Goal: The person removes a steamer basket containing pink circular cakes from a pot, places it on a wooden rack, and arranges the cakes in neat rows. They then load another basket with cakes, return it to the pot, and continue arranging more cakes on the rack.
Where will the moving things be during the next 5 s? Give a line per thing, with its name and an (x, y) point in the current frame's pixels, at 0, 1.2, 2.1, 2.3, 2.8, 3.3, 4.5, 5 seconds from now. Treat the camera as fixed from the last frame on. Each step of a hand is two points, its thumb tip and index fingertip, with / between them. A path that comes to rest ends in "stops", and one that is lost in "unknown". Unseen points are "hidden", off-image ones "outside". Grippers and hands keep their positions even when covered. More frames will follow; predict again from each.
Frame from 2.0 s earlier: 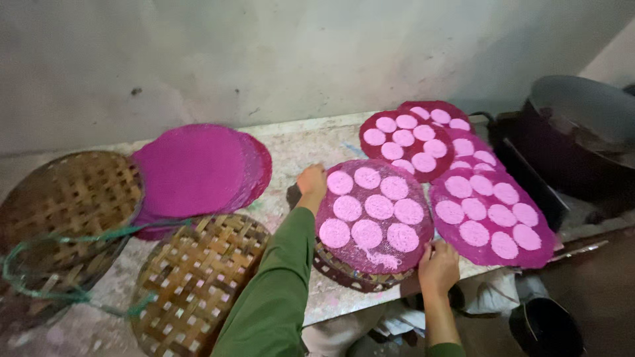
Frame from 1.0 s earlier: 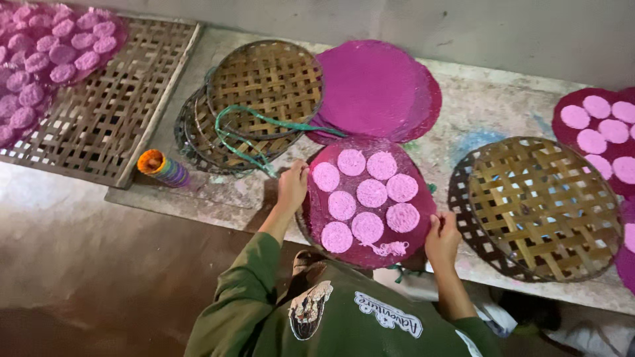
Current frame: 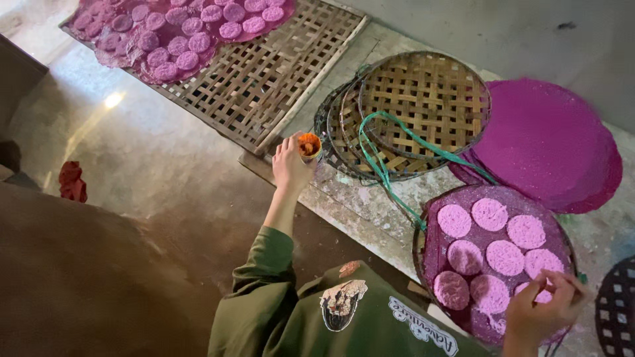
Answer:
round woven bamboo tray: (424, 105) (424, 105) (424, 105) (429, 111) (407, 19) (529, 273) (499, 266) (499, 266)
small orange plastic cup: (309, 145) (486, 204) (575, 314) (575, 314) (575, 314) hidden hidden hidden
left hand: (313, 162)/(298, 134) (431, 281)/(437, 228) (371, 128)/(352, 126) (363, 110)/(354, 120) (364, 28)/(334, 11) (432, 227)/(429, 214) (363, 143)/(358, 130) outside
right hand: (544, 285)/(542, 282) (493, 196)/(495, 192) (610, 335)/(625, 327) (601, 351)/(612, 341) (604, 336)/(605, 327) outside outside outside

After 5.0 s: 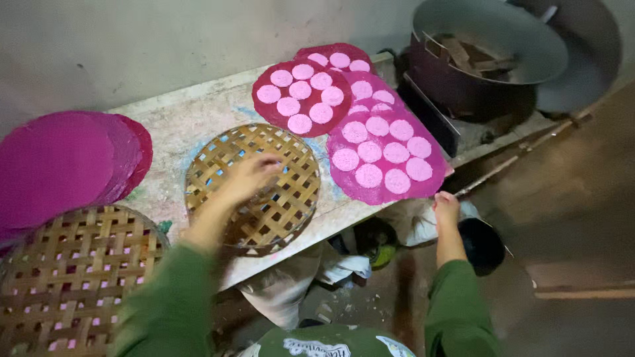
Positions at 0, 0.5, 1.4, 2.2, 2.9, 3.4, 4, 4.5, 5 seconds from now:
magenta mesh mat with ten pink cakes: (387, 157) (383, 158) (387, 154) (199, 163) (73, 270) (21, 288) stops
small violet plastic cup: outside outside outside outside outside outside outside outside (80, 332)
left hand: (269, 170)/(272, 161) (330, 146)/(323, 148) (344, 126)/(340, 123) (112, 153)/(105, 150) (19, 286)/(15, 285) outside outside outside (49, 290)/outside
right hand: (434, 181)/(435, 178) (432, 167)/(438, 168) (439, 158)/(442, 153) (264, 99)/(263, 99) (173, 208)/(176, 204) (209, 242)/(210, 231) (127, 267)/(121, 262) (36, 291)/(26, 275) (117, 310)/(119, 303)

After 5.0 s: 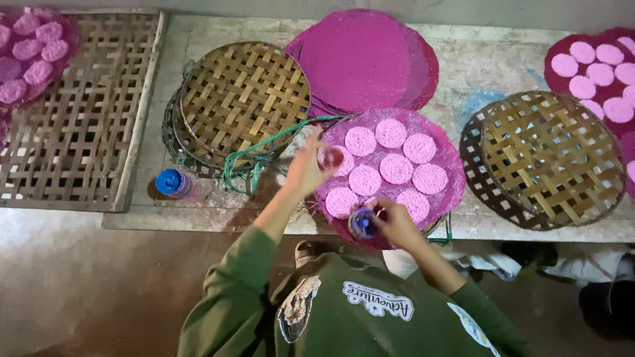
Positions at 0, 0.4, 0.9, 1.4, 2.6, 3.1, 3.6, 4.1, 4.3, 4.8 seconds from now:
round woven bamboo tray: (552, 159) (552, 159) (552, 159) (554, 158) (371, 187) (340, 160) stops
small violet plastic cup: (364, 222) (401, 205) (450, 160) (450, 160) (450, 160) (450, 160) (450, 160) (450, 160) (450, 160) hidden
small clear reddish plastic cup: (330, 158) (334, 136) (335, 134) (335, 134) hidden hidden hidden hidden hidden hidden
left hand: (338, 174)/(319, 126) (342, 150)/(320, 108) (277, 140)/(263, 123) (253, 139)/(235, 125) (299, 185)/(288, 163) (558, 193)/(566, 176) (608, 155)/(596, 152) (618, 153)/(617, 136) (634, 148)/outside (545, 121)/(550, 94)
right hand: (370, 215)/(371, 210) (409, 200)/(410, 194) (471, 153)/(475, 146) (547, 201)/(544, 200) (431, 242)/(429, 240) outside outside outside outside outside

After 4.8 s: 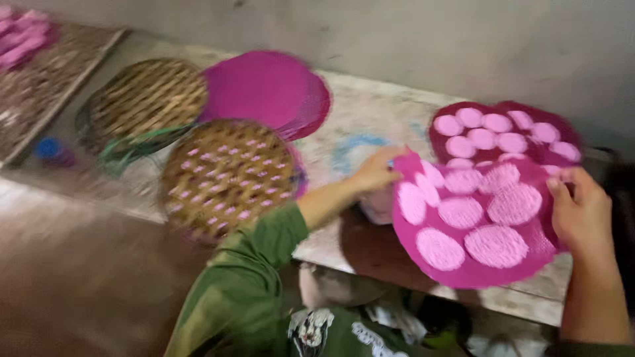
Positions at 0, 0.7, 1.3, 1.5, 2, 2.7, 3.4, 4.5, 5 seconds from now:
magenta mesh mat with nine pink cakes: (476, 218) (235, 178) stops
round woven bamboo tray: (147, 103) (147, 103) (147, 103) (147, 103) (147, 103) (147, 103) (147, 103) (165, 97) (83, 29)
small blue plastic cup: (48, 150) (48, 150) (48, 150) (73, 146) (61, 133) (210, 210) (304, 170) (305, 163) (305, 163)
left hand: (402, 176)/(409, 153) (193, 188)/(186, 161) (106, 151)/(60, 139) (109, 159)/(76, 141) (108, 153)/(79, 126) (204, 181)/(182, 134) (183, 154)/(162, 131) (131, 94)/(122, 100) (69, 87)/(28, 57)
right hand: (549, 181)/(553, 183) (307, 160)/(312, 158) (336, 172)/(341, 165) (317, 169)/(319, 164) (286, 168)/(289, 159) (232, 206)/(233, 203) (321, 166)/(324, 164) (354, 202)/(355, 201) (305, 182)/(319, 166)

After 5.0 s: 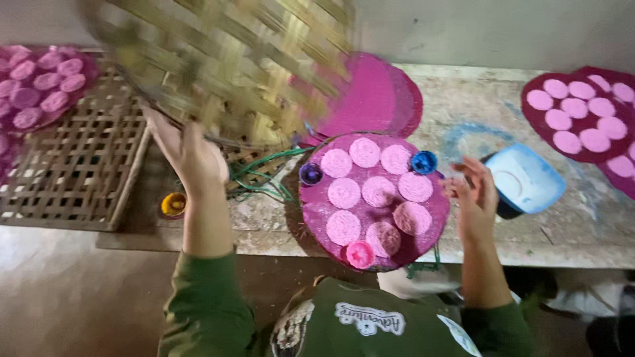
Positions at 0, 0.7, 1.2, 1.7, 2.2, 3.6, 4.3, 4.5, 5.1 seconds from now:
dark red mesh mat with nine pink cakes: (577, 116) (577, 116) (577, 116) (577, 116) (573, 121) (455, 116) (366, 187) stops
round woven bamboo tray: (223, 55) (367, 202) (355, 196) (355, 196) (355, 196) (355, 196) hidden hidden hidden
small yellow plastic cup: (174, 204) (174, 204) (174, 204) (174, 204) (174, 204) (174, 204) (174, 204) (164, 191) (314, 176)
left hand: (202, 125)/(153, 98) (299, 225)/(288, 198) (273, 219)/(253, 198) (478, 187)/(475, 154) (506, 129)/(502, 132) (363, 113)/(352, 103) (272, 205)/(250, 195) (198, 189)/(153, 191) (321, 202)/(286, 152)
right hand: (461, 179)/(468, 161) (436, 218)/(444, 202) (500, 214)/(512, 202) outside (634, 118)/(632, 119) (494, 61)/(494, 63) (411, 139)/(418, 136) (432, 142)/(440, 138) (334, 192)/(326, 152)

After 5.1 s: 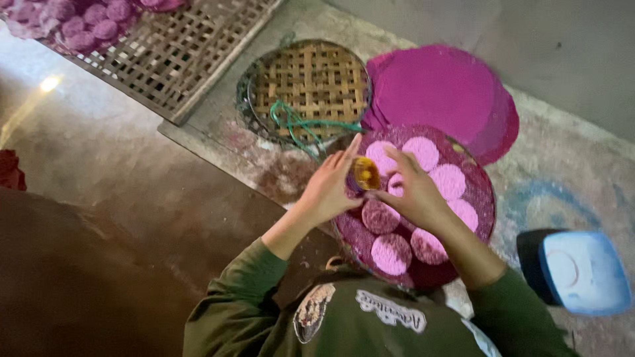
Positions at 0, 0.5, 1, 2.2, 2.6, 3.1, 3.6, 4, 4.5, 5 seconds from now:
round woven bamboo tray: (310, 91) (310, 91) (310, 91) (310, 91) (310, 91) (294, 74) (425, 173) (565, 279) (576, 293) (576, 293)
small yellow plastic cup: (365, 174) (356, 244) (433, 233) (482, 207) stops
small pink plastic cup: hidden (345, 158) (395, 137) (395, 144) (395, 144) (395, 144) (395, 144) (395, 144) (395, 144) hidden
small navy plastic cup: hidden hidden (417, 232) (367, 251) (360, 253) (360, 253) (360, 253) (360, 253) hidden hidden
left hand: (359, 200)/(350, 135) (353, 174)/(334, 125) (397, 156)/(391, 105) (366, 272)/(379, 223) (297, 143)/(277, 133) (252, 80)/(229, 83) unknown
right hand: (377, 197)/(389, 154) (359, 262)/(356, 223) (416, 248)/(428, 215) (507, 231)/(526, 218) (510, 234)/(525, 226) (552, 273)/(565, 269) (626, 299)/outside outside outside outside

